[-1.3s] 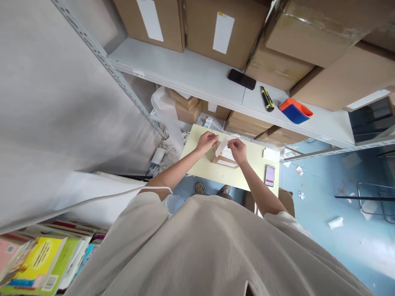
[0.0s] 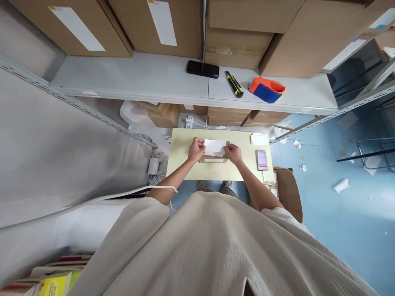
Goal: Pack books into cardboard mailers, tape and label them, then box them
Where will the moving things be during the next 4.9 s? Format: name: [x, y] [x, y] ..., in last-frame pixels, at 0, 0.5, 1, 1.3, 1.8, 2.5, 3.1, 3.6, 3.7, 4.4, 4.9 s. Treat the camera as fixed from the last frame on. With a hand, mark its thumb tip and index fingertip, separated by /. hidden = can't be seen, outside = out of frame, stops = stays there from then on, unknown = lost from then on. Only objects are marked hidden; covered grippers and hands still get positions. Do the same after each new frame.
white shipping label: [215, 147] [214, 149] [214, 149] [214, 149] [213, 150] [213, 150] [214, 150] [213, 155] [214, 156] [238, 173] [290, 214]
small taped cardboard mailer: [214, 153] [214, 153] [214, 153] [214, 153] [214, 153] [214, 153] [214, 151] [214, 155] [215, 156] [236, 172] [286, 211]
left hand: [205, 148]/[201, 143] [204, 151]/[203, 145] [203, 151]/[205, 146] [208, 155]/[212, 147] [210, 162]/[212, 148] [206, 162]/[203, 145] [200, 155]/[200, 141] [203, 163]/[204, 146] [203, 166]/[205, 146] [220, 176]/[233, 157] [266, 206]/[286, 194]
right hand: [224, 147]/[226, 151] [224, 151]/[223, 153] [224, 150]/[224, 150] [218, 154]/[217, 147] [212, 162]/[214, 148] [216, 158]/[221, 146] [222, 159]/[223, 141] [223, 166]/[223, 145] [224, 167]/[223, 146] [245, 185]/[249, 165] [285, 228]/[299, 212]

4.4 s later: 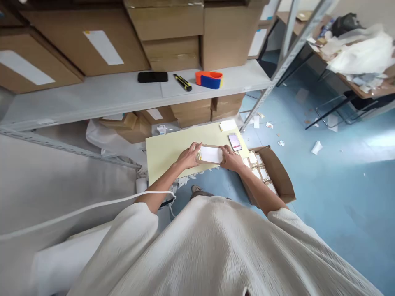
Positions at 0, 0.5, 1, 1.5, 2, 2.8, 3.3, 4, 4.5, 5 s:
white shipping label: [210, 155] [250, 168] [271, 181] [270, 176] [268, 171] [239, 159] stops
small taped cardboard mailer: [210, 155] [251, 169] [271, 181] [270, 176] [267, 170] [239, 159] stops
left hand: [197, 164]/[202, 143] [245, 176]/[257, 159] [267, 180]/[278, 173] [269, 165]/[278, 162] [274, 163]/[279, 159] [253, 161]/[253, 156] [251, 164]/[251, 159] [260, 163]/[260, 160] [266, 153]/[269, 151] [250, 151]/[252, 146]
right hand: [222, 164]/[220, 146] [267, 189]/[273, 171] [285, 200]/[295, 190] [282, 181]/[291, 177] [282, 169]/[288, 167] [257, 160]/[260, 158] [254, 165]/[255, 166] [264, 167]/[263, 167] [280, 155]/[278, 156] [269, 146]/[269, 148]

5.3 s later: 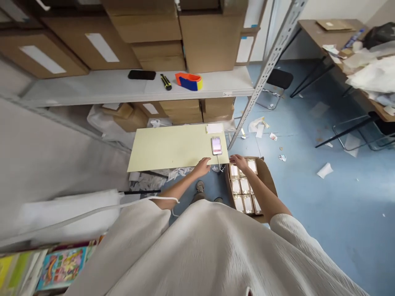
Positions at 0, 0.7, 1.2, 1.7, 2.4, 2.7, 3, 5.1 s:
small pink book: hidden outside outside outside outside outside outside [141, 148]
left hand: [209, 165]/[212, 159] [161, 188]/[161, 179] [112, 223]/[110, 213] [76, 251]/[72, 245] outside outside outside unknown
right hand: [230, 155]/[230, 158] [171, 170]/[175, 168] [117, 200]/[123, 196] [83, 219]/[87, 216] [11, 256]/[14, 255] outside outside [154, 153]/[151, 153]

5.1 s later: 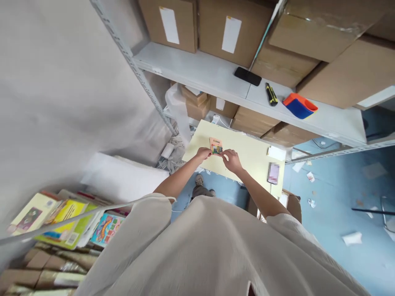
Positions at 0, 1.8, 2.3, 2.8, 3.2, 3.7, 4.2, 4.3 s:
right hand: [224, 157]/[219, 155] [222, 148]/[221, 151] [223, 143]/[223, 143] unknown

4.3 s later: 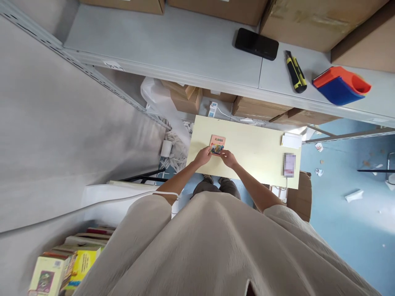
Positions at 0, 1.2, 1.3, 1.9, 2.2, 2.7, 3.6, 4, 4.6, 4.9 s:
small pink book: [217, 145] [202, 125] stops
orange and blue tape dispenser: [341, 86] [341, 86] [341, 86] [341, 86] [341, 86] [333, 85] [275, 157] [273, 159] [277, 161] [279, 165]
left hand: [210, 153]/[213, 148] [200, 146]/[203, 135] [199, 146]/[203, 135] [200, 143]/[202, 135] [210, 143]/[212, 136] [232, 154]/[233, 147] [241, 167]/[241, 162] [234, 170]/[234, 164] [231, 165]/[233, 160] [230, 165]/[231, 159]
right hand: [220, 154]/[218, 152] [208, 148]/[205, 135] [208, 148]/[205, 135] [244, 146]/[243, 137] [306, 122]/[311, 109] [331, 97]/[335, 85] [273, 165]/[273, 162] [270, 167]/[270, 164] [268, 167]/[267, 162] [264, 162]/[260, 158]

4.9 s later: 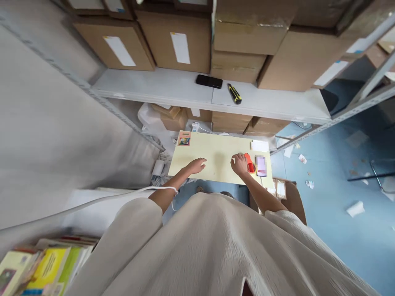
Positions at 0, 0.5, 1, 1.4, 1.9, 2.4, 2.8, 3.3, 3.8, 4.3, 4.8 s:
white foam wrap sheet: [102, 207] [102, 207] [102, 207] [102, 207] [102, 207] [102, 207] [128, 208] [128, 208] [131, 205] [171, 184] [198, 170]
left hand: [204, 165]/[207, 161] [199, 188]/[199, 181] [183, 217]/[181, 208] [160, 233]/[159, 223] [144, 231]/[148, 222] [145, 229]/[149, 222] [146, 229]/[149, 223] [146, 226]/[148, 215] [153, 218]/[154, 207] [171, 193]/[173, 183] [194, 176]/[195, 167]
right hand: [233, 160]/[231, 158] [223, 168]/[221, 168] [199, 183]/[198, 183] [177, 200]/[176, 199] [162, 209]/[160, 206] [158, 210]/[157, 208] [154, 213]/[152, 213] [158, 203]/[153, 202] [166, 195]/[164, 191] [194, 176]/[190, 173] [221, 159]/[217, 157]

